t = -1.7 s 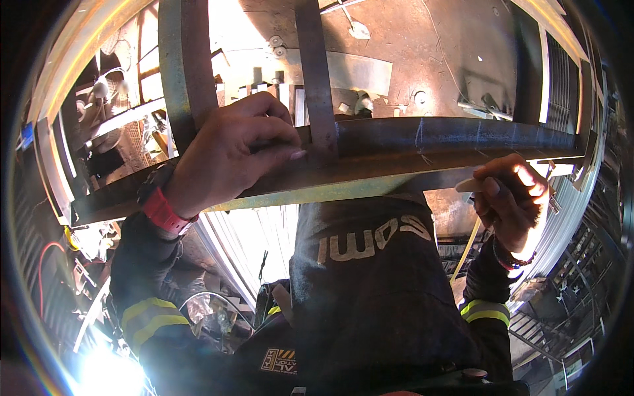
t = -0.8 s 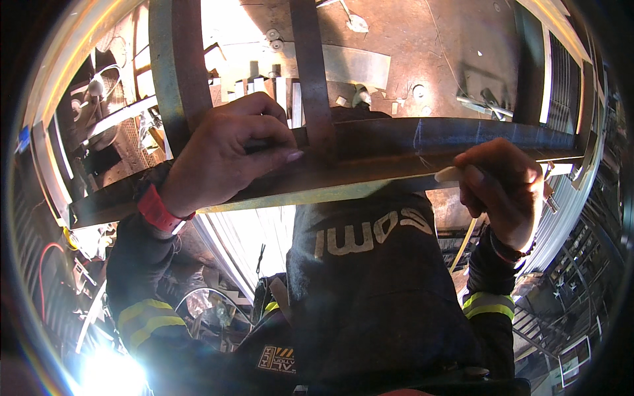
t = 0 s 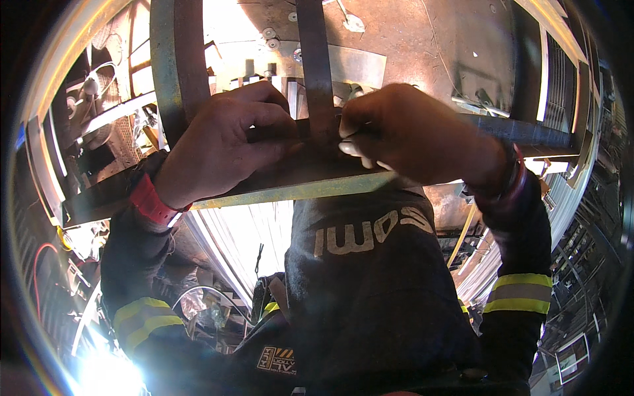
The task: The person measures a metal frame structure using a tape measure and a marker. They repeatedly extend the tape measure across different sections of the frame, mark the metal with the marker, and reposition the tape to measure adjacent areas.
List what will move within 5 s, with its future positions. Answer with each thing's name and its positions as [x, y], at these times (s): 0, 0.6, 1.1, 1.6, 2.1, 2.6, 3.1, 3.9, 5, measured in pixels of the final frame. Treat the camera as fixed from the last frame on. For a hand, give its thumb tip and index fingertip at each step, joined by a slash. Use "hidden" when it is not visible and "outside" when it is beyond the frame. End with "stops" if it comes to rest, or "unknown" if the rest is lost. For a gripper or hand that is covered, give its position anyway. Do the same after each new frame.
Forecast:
white chalk marker: [350, 148] [369, 129] hidden hidden hidden [365, 209] [272, 159] [255, 168] [364, 132]
steel try square: [317, 74] [310, 71] [291, 75] [225, 88] [228, 90] [226, 96] [226, 93] [224, 94] [205, 102]
left hand: [289, 151]/[285, 139] [290, 149]/[285, 136] [267, 150]/[267, 139] [204, 164]/[205, 159] [209, 167]/[208, 160] [210, 163]/[204, 159] [209, 166]/[204, 159] [207, 163]/[200, 157] [195, 181]/[187, 167]
right hand: [358, 141]/[342, 144] [385, 104]/[369, 101] [549, 249]/[549, 232] [469, 228]/[472, 218] [442, 247]/[449, 232] [370, 224]/[380, 205] [287, 168]/[289, 153] [262, 163]/[260, 149] [380, 131]/[372, 118]

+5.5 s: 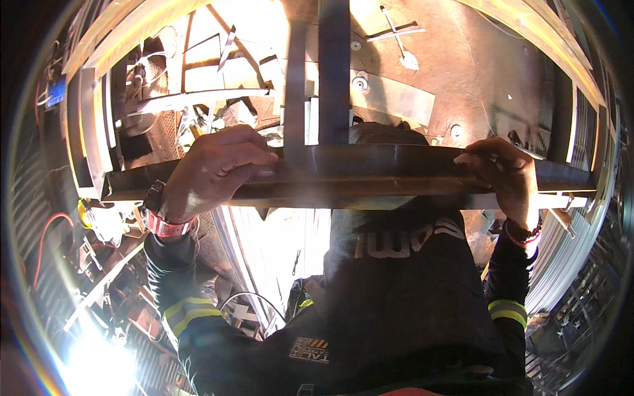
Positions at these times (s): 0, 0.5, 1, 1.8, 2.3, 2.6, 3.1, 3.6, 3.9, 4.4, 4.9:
white chalk marker: [464, 158] [462, 154] [462, 154] hidden hidden [327, 171] [410, 129] hidden hidden hidden [449, 121]
steel try square: [295, 99] [301, 111] [306, 112] [306, 113] [308, 115] [307, 116] [298, 105] [301, 94] [302, 87] [260, 104] [235, 109]
left hand: [262, 173]/[272, 160] [274, 171]/[279, 161] [278, 171]/[287, 162] [271, 166]/[278, 161] [277, 171]/[280, 163] [278, 170]/[279, 163] [275, 166]/[278, 153] [279, 142]/[283, 133] [287, 145]/[286, 137] [247, 154]/[251, 146] [218, 171]/[220, 164]
right hand: [471, 159]/[467, 152] [472, 157]/[468, 149] [474, 157]/[470, 144] [327, 174]/[338, 165] [335, 158]/[331, 155] [336, 155]/[336, 152] [418, 146]/[427, 141] [432, 124]/[446, 118] [431, 113]/[442, 114] [445, 138]/[448, 117] [448, 137]/[456, 127]

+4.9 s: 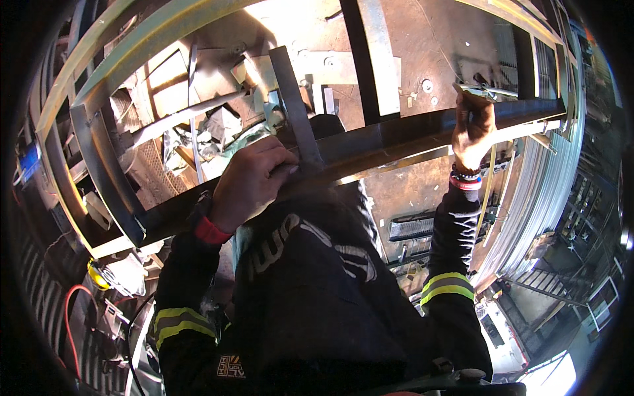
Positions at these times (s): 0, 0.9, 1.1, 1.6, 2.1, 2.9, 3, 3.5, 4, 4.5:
white chalk marker: [459, 90] [455, 88] [453, 88] [388, 102] [373, 115] [347, 139] [342, 144] [401, 117] [395, 109] [360, 129]
steel try square: [295, 107] [293, 106] [294, 107] [295, 107] [293, 102] [294, 104] [295, 105] [227, 133] [239, 128] [239, 128]
left hand: [291, 168]/[292, 161] [288, 171]/[291, 163] [288, 171]/[292, 161] [291, 168]/[293, 160] [282, 170]/[289, 157] [287, 169]/[290, 159] [290, 169]/[292, 157] [227, 190]/[226, 185] [239, 185]/[238, 178] [239, 187]/[238, 181]
right hand: [460, 102]/[465, 94] [460, 105]/[463, 95] [460, 105]/[463, 95] [400, 114]/[402, 102] [335, 157]/[335, 147] [328, 161]/[328, 149] [343, 132]/[341, 129] [417, 114]/[409, 110] [409, 104]/[403, 100] [386, 129]/[376, 118]

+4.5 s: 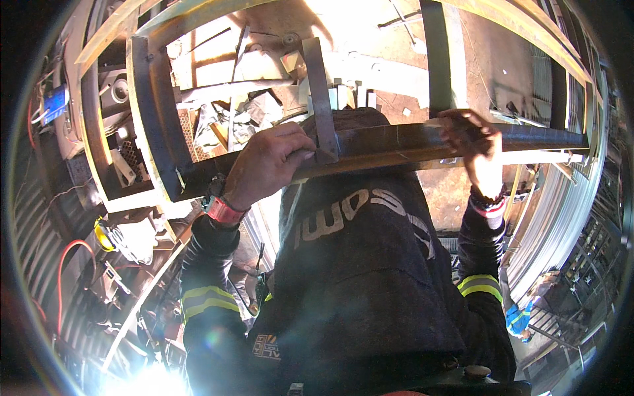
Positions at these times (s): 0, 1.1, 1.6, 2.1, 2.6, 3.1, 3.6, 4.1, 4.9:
white chalk marker: [434, 123] [356, 154] [388, 128] [401, 120] [394, 123] [390, 123] [319, 142] [314, 139] [305, 134]
steel try square: [321, 98] [320, 96] [265, 112] [260, 110] stops
left hand: [309, 156]/[308, 149] [303, 155]/[307, 146] [253, 165]/[254, 158] [251, 165]/[252, 159] [249, 164]/[250, 158] [251, 163]/[251, 158] [251, 162]/[251, 157] [239, 165]/[249, 153] [248, 166]/[246, 159]
right hand: [456, 127]/[449, 116] [353, 142]/[349, 137] [402, 120]/[396, 118] [415, 114]/[408, 109] [408, 118]/[400, 114] [402, 119]/[395, 116] [336, 152]/[323, 126] [280, 159]/[284, 152] [316, 138]/[308, 115]

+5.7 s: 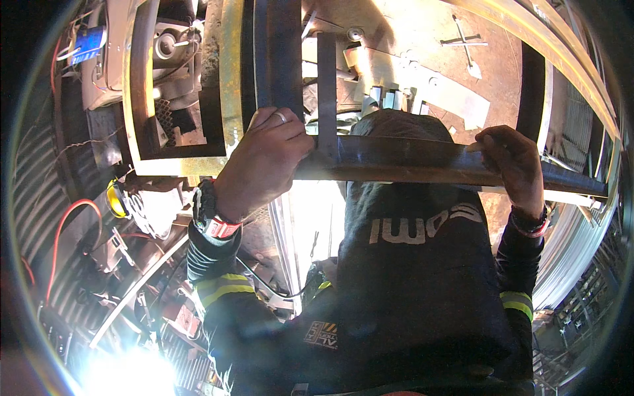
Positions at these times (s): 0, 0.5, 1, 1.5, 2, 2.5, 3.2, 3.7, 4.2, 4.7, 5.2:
white chalk marker: [474, 147] [453, 148] [378, 156] [363, 161] [349, 165] [595, 181] [574, 246] [561, 283] [518, 277] hidden hidden
steel try square: [327, 97] [332, 99] [331, 97] [333, 95] [331, 95] [317, 95] [234, 37] outside [528, 240] [545, 271] [561, 243]
left hand: [294, 158]/[305, 149] [299, 155]/[306, 148] [297, 155]/[305, 149] [299, 156]/[304, 151] [298, 157]/[304, 150] [306, 158]/[306, 148] [305, 104]/[299, 91] [568, 84]/[566, 68] [512, 259]/[513, 257] [529, 263]/[536, 257] [549, 244]/[550, 242]
right hand: [486, 140]/[478, 141] [464, 145]/[458, 137] [388, 165]/[385, 149] [353, 163]/[350, 154] [350, 146]/[350, 147] [604, 196]/[600, 177] [569, 257]/[572, 252] [558, 286]/[562, 281] [516, 276]/[518, 271] [538, 267]/[537, 265] [549, 246]/[549, 246]

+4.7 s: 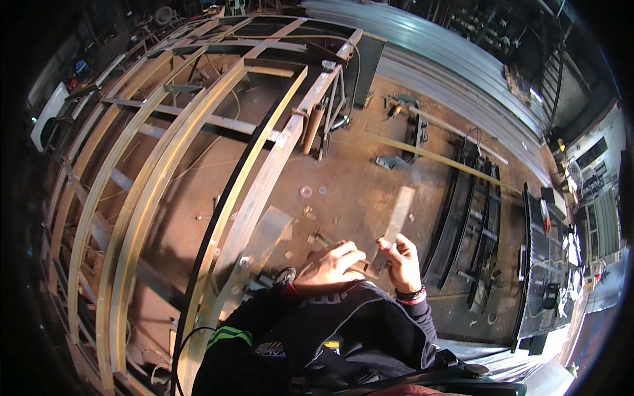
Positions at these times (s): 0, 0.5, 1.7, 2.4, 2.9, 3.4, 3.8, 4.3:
steel try square: [395, 224] [393, 146] [343, 44] [350, 29] [357, 31] [363, 39] [357, 23] [357, 23]
round tape measure: [329, 66] [329, 66] [329, 66] [329, 66] [329, 66] [329, 66] [333, 63] [338, 57]
left hand: [360, 278]/[360, 256] [385, 182]/[384, 178] [369, 106]/[363, 107] [348, 81]/[343, 80] [348, 78]/[344, 80] [342, 74]/[323, 62] [340, 63]/[324, 60] [332, 54]/[316, 61]
right hand: [384, 243]/[383, 243] [393, 172]/[393, 175] [351, 53]/[352, 56] [362, 39]/[362, 42] [363, 38]/[365, 40] [367, 35]/[367, 41] [363, 18]/[362, 18] [342, 60]/[323, 58]

